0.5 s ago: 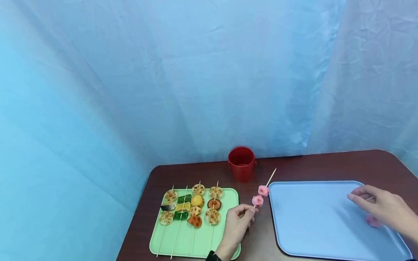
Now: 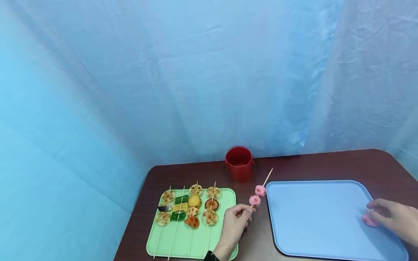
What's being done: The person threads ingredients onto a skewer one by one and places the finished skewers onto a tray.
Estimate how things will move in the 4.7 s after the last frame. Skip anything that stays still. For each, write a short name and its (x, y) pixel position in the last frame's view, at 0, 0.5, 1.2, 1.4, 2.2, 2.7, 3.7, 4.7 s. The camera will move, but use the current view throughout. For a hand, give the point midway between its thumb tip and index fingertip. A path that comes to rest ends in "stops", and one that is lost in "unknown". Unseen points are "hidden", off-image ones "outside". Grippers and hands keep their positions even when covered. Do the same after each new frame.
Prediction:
wooden skewer: (252, 206) (252, 206) (253, 207) (254, 208) (260, 211) stops
pink shrimp piece: (370, 220) (357, 211) (339, 199) (329, 195) (298, 185) (290, 172) (286, 173) (283, 177)
pink shrimp piece: (260, 191) (260, 191) (261, 191) (262, 193) (269, 197) stops
pink shrimp piece: (255, 201) (255, 201) (256, 202) (257, 203) (262, 206) stops
left hand: (254, 209) (255, 210) (256, 210) (256, 211) (261, 215) stops

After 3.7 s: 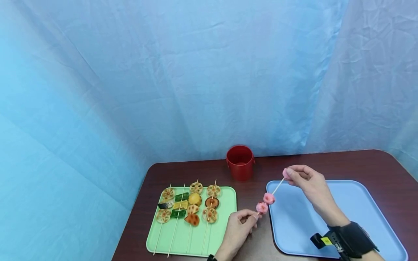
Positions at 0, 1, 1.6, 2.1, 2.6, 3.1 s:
wooden skewer: (259, 212) (259, 211) (260, 212) (262, 210) (261, 213) (242, 214)
pink shrimp piece: (287, 173) (284, 177) (280, 185) (277, 187) (272, 188) (251, 187)
pink shrimp piece: (268, 199) (268, 198) (269, 199) (271, 196) (268, 198) (248, 198)
pink shrimp piece: (262, 208) (262, 208) (263, 208) (264, 206) (262, 208) (244, 208)
left hand: (260, 217) (259, 216) (260, 217) (262, 214) (260, 218) (246, 219)
right hand: (287, 170) (283, 174) (279, 181) (276, 184) (272, 184) (280, 180)

